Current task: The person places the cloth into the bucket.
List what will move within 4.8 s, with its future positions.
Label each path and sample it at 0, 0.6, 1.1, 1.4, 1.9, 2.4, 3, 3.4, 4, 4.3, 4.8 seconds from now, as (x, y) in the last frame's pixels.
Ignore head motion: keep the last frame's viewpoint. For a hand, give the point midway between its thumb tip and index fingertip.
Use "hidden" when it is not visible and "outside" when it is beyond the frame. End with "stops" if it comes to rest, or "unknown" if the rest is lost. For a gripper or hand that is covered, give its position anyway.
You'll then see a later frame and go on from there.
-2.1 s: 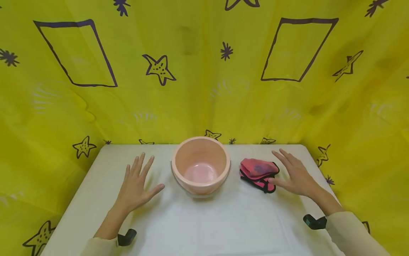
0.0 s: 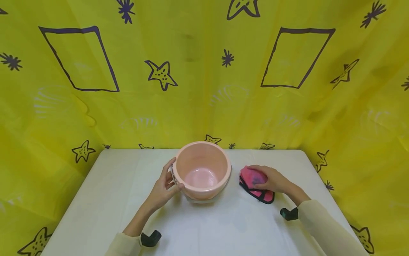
pink cloth with black trim: (256, 182) (258, 182) (265, 170) (264, 162) (259, 146) (245, 136) (213, 145) (198, 156) (197, 170) stops
right hand: (253, 177) (257, 174) (263, 164) (263, 157) (257, 142) (243, 132) (211, 142) (194, 154) (191, 171) stops

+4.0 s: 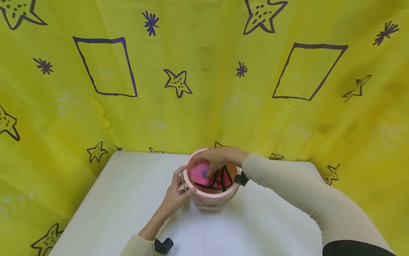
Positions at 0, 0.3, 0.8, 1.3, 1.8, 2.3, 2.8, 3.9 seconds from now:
right hand: (201, 176) (200, 178) (200, 179) (202, 176) (208, 166) (220, 156) (232, 153) (255, 161)

